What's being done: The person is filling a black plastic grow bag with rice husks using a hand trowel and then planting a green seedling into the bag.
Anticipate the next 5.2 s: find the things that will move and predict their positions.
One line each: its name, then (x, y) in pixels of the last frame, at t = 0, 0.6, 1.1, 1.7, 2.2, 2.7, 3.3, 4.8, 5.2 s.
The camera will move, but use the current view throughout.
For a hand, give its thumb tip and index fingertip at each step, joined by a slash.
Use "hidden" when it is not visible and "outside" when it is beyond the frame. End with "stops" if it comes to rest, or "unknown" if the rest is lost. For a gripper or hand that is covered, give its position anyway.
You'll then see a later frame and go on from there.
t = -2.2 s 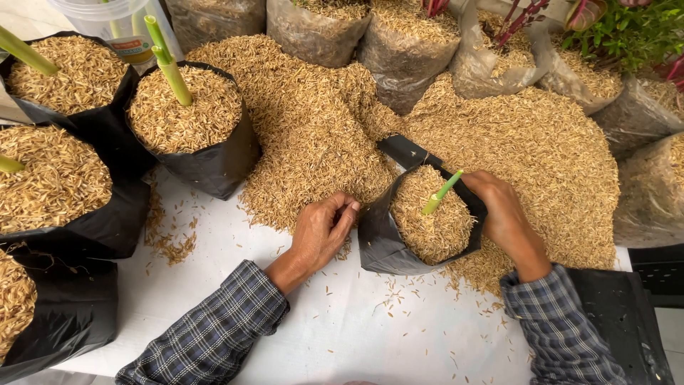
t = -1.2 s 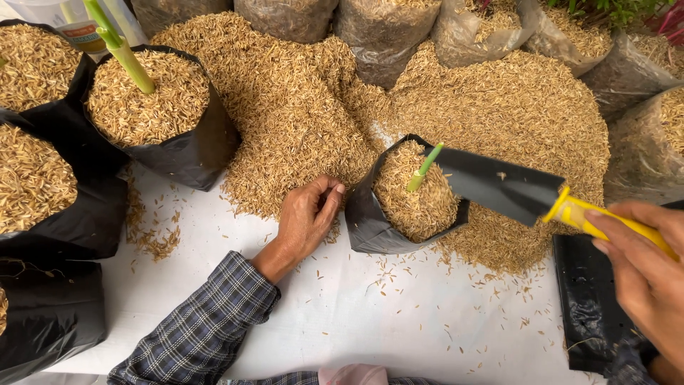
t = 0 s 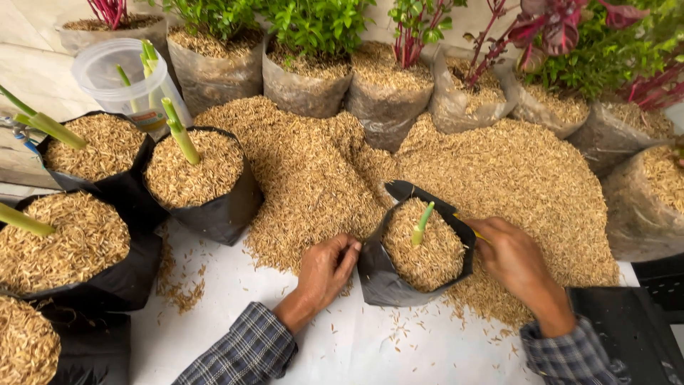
hand trowel with black blade and yellow handle: (447, 212) (471, 214) (475, 222) (472, 229) (521, 224) (542, 252) (561, 272) (549, 270) (552, 271)
left hand: (356, 244)/(357, 253) (353, 242)/(354, 249) (352, 240)/(353, 248) (353, 241)/(353, 247) (352, 239)/(352, 246) (421, 233)/(426, 219) (443, 305)/(437, 270) (442, 246)/(437, 235) (440, 246)/(436, 234)
right hand: (484, 247)/(465, 222) (501, 247)/(487, 227) (505, 258)/(488, 236) (512, 267)/(489, 235) (563, 265)/(546, 226) (601, 286)/(574, 262) (623, 316)/(603, 282) (607, 312)/(590, 277) (612, 314)/(597, 279)

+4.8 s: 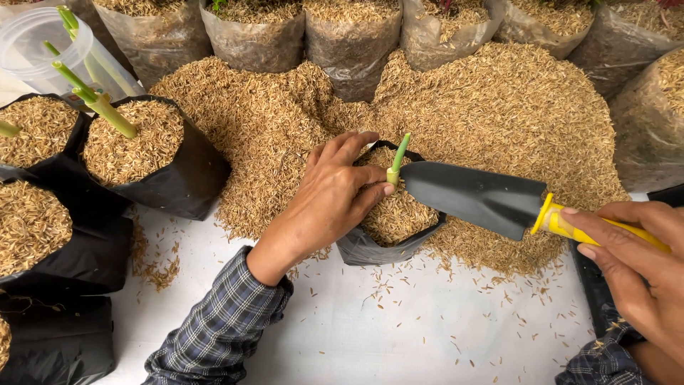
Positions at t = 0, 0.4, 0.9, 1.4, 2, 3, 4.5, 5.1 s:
hand trowel with black blade and yellow handle: (524, 207) (528, 209) (491, 175) (444, 157) (519, 185) (406, 153) (445, 179) (410, 144)
left hand: (392, 193)/(392, 183) (391, 194)/(390, 182) (373, 263)/(334, 185) (368, 264)/(331, 193) (366, 264)/(332, 192) (367, 262)/(332, 190) (337, 250)/(326, 194) (337, 244)/(326, 188)
right hand: (590, 248)/(570, 210) (597, 250)/(577, 211) (536, 205)/(517, 176) (483, 194)/(464, 161) (574, 219)/(556, 180) (452, 198)/(434, 178) (483, 197)/(466, 178) (453, 170)/(433, 147)

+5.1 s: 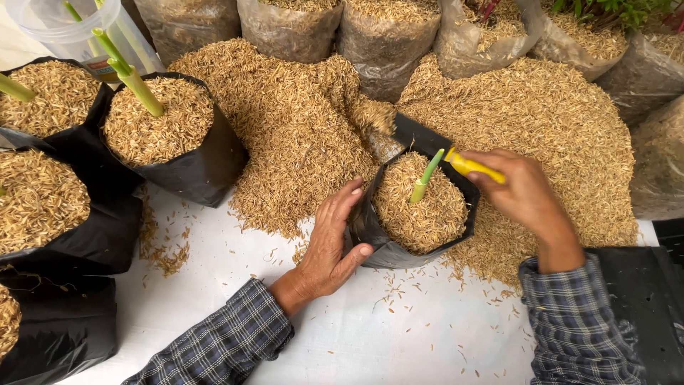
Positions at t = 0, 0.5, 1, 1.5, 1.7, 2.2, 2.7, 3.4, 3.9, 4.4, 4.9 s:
hand trowel with black blade and yellow handle: (440, 150) (541, 185) (575, 231) (560, 213) (563, 228) (525, 184) (416, 148) (547, 185) (570, 209) (452, 153) (473, 132)
left hand: (369, 246)/(361, 188) (396, 178)/(417, 138) (424, 228)/(400, 212) (433, 258)/(412, 203) (434, 266)/(408, 214) (400, 212)/(388, 180) (363, 186)/(365, 153) (401, 186)/(410, 141) (416, 220)/(381, 209) (386, 199)/(372, 175) (385, 196)/(377, 167)
right hand: (481, 180)/(464, 156) (600, 216)/(589, 186) (650, 272)/(629, 240) (632, 253)/(612, 222) (635, 267)/(613, 233) (582, 212)/(561, 185) (453, 185)/(438, 173) (604, 214)/(592, 188) (640, 248)/(623, 215) (491, 186)/(472, 158) (508, 170)/(503, 142)

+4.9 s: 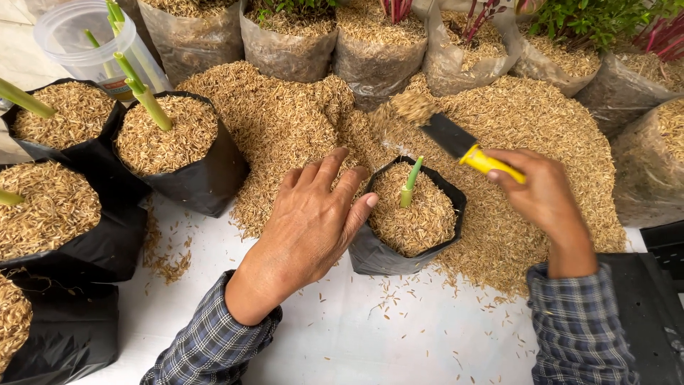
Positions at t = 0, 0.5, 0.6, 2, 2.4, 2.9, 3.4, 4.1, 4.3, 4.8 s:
hand trowel with black blade and yellow handle: (460, 145) (555, 216) (561, 225) (551, 196) (472, 174) (481, 158) (519, 193) (533, 234) (525, 209) (532, 221)
left hand: (372, 200)/(365, 174) (384, 218)/(370, 197) (387, 224)/(370, 203) (416, 249)/(386, 201) (407, 256)/(377, 216) (375, 209)/(367, 187) (399, 208)/(399, 170) (412, 255)/(398, 221) (408, 246)/(389, 191) (390, 208)/(380, 186)
right hand: (493, 180)/(487, 154) (632, 244)/(607, 217) (644, 250)/(617, 220) (621, 225)/(598, 197) (507, 200)/(494, 176) (517, 193)/(509, 167) (577, 226)/(560, 203) (602, 273)/(583, 243) (589, 245)/(571, 217) (597, 256)/(578, 227)

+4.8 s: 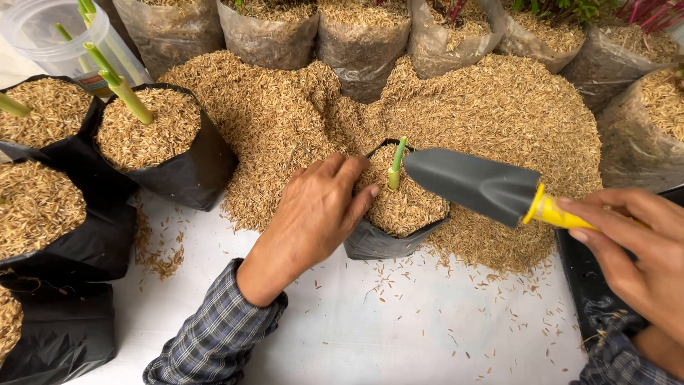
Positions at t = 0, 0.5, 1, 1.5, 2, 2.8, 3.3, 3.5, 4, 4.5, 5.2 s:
hand trowel with black blade and yellow handle: (517, 197) (523, 190) (527, 205) (458, 163) (486, 190) (536, 182) (503, 198) (449, 185) (507, 157) (482, 200) (458, 150)
left hand: (376, 191)/(366, 170) (346, 182)/(356, 150) (439, 342)/(420, 330) (417, 321)/(411, 313) (413, 315)/(407, 308) (409, 311)/(405, 306) (408, 313)/(406, 308) stops
right hand: (581, 228)/(562, 199) (587, 220)/(569, 191) (594, 234)/(578, 204) (498, 201)/(475, 171) (528, 222)/(506, 194) (591, 224)/(570, 190) (557, 225)/(533, 202) (496, 208)/(464, 197) (545, 196)/(534, 169) (533, 218)/(506, 198) (493, 188)/(479, 157)

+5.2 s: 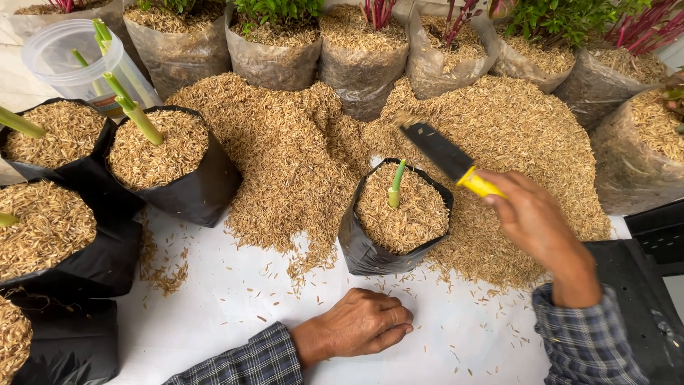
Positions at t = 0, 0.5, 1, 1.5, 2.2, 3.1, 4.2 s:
hand trowel with black blade and yellow handle: (458, 168) (528, 207) (522, 216) (549, 216) (410, 166) (541, 226) (477, 191)
left hand: (408, 328)/(407, 321) (407, 327)/(407, 319) (408, 327)/(408, 319) (408, 326)/(407, 318) (406, 323)/(403, 317) (372, 274)/(364, 272) (381, 272)/(354, 205)
right hand: (493, 204)/(479, 175) (591, 241)/(564, 217) (584, 246)/(560, 218) (609, 248)/(585, 220) (463, 195)/(429, 173) (633, 250)/(597, 217) (525, 212)/(505, 188)

